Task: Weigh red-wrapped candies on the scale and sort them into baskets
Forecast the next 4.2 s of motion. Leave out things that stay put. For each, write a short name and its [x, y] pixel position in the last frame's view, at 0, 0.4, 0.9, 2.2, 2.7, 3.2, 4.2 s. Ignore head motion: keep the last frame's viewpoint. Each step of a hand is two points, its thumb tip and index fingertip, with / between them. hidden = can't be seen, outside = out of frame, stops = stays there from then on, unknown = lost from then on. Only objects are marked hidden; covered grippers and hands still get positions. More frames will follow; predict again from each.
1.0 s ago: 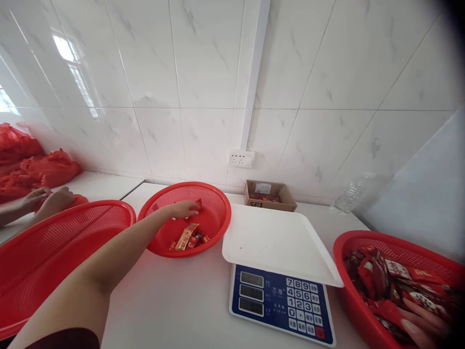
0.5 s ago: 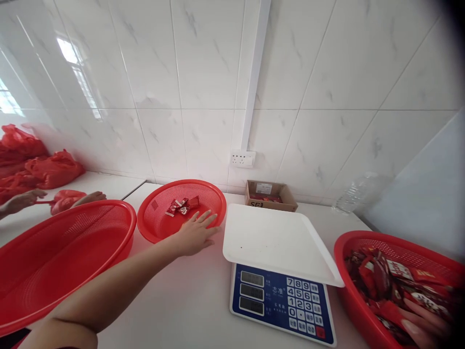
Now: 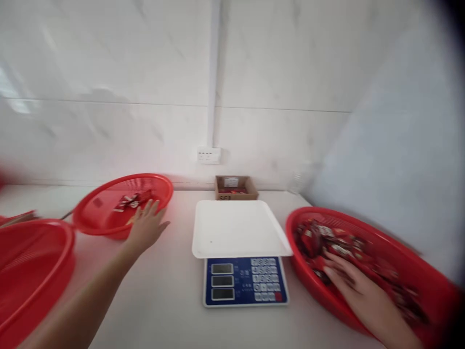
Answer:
small flat red packet with round logo: hidden hidden [362, 233] [221, 212] stops
large red snack packet with colorful cartoon: hidden hidden hidden [356, 301] [286, 236] [230, 226] [230, 226]
left hand: [167, 221]/[167, 211] [184, 247]/[184, 240] [183, 251]/[183, 247] stops
right hand: [328, 269]/[324, 258] [334, 280]/[320, 256] [382, 243]/[370, 234] [372, 304]/[367, 298] [308, 246]/[300, 234] [247, 241]/[250, 223] [337, 282]/[330, 259]

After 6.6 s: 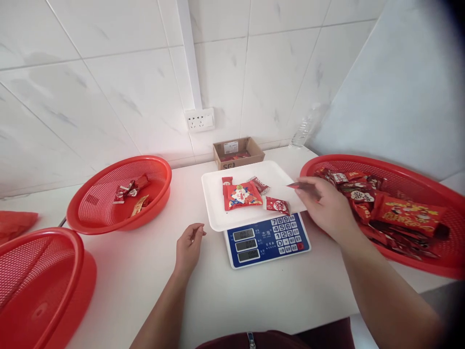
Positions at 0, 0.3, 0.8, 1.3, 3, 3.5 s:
small dark red candy: [300, 185] [410, 195] hidden hidden hidden hidden
right hand: [300, 189]/[298, 182] [392, 196]/[396, 182] unknown

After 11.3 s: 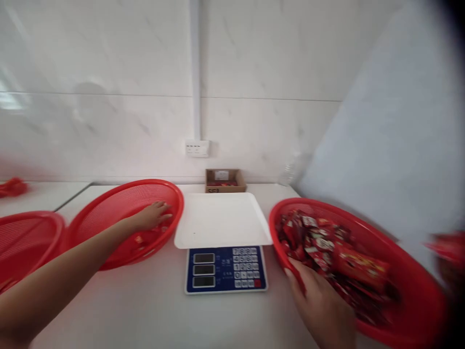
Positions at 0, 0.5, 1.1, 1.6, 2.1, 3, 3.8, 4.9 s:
long red packet with gold characters: hidden hidden [243, 272] outside [237, 281] [211, 214] [206, 214] [206, 214]
square red packet with white cartoon: hidden hidden hidden hidden [329, 257] [226, 214] stops
right hand: [290, 274]/[290, 260] [293, 272]/[289, 259] [324, 255]/[323, 233] [323, 234]/[323, 224] [316, 227]/[316, 225] [224, 229]/[224, 217] [330, 251]/[319, 236] [323, 238]/[318, 237]

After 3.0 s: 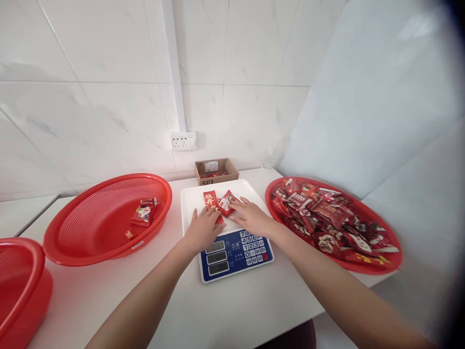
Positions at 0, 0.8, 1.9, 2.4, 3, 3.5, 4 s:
small dark red wrapped candy: hidden hidden hidden [248, 213] [219, 216] stops
left hand: [224, 224]/[222, 215] [202, 269]/[205, 263] [199, 267]/[202, 262] [199, 264]/[204, 262] [196, 264]/[202, 260] [192, 262]/[197, 259] [193, 262]/[198, 258]
right hand: [229, 217]/[225, 206] [321, 216]/[310, 206] [314, 207]/[309, 207] [258, 211]/[249, 209] [236, 207]/[231, 199] [284, 213]/[284, 202] [308, 218]/[306, 216]

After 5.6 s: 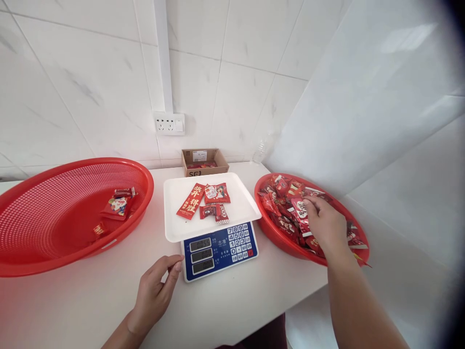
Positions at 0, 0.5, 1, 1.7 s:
tiny red and gold candy: hidden hidden [290, 191] [233, 210]
right hand: [307, 201]/[304, 199] [280, 199]/[275, 199] [292, 192]/[287, 192] [256, 224]/[254, 218]

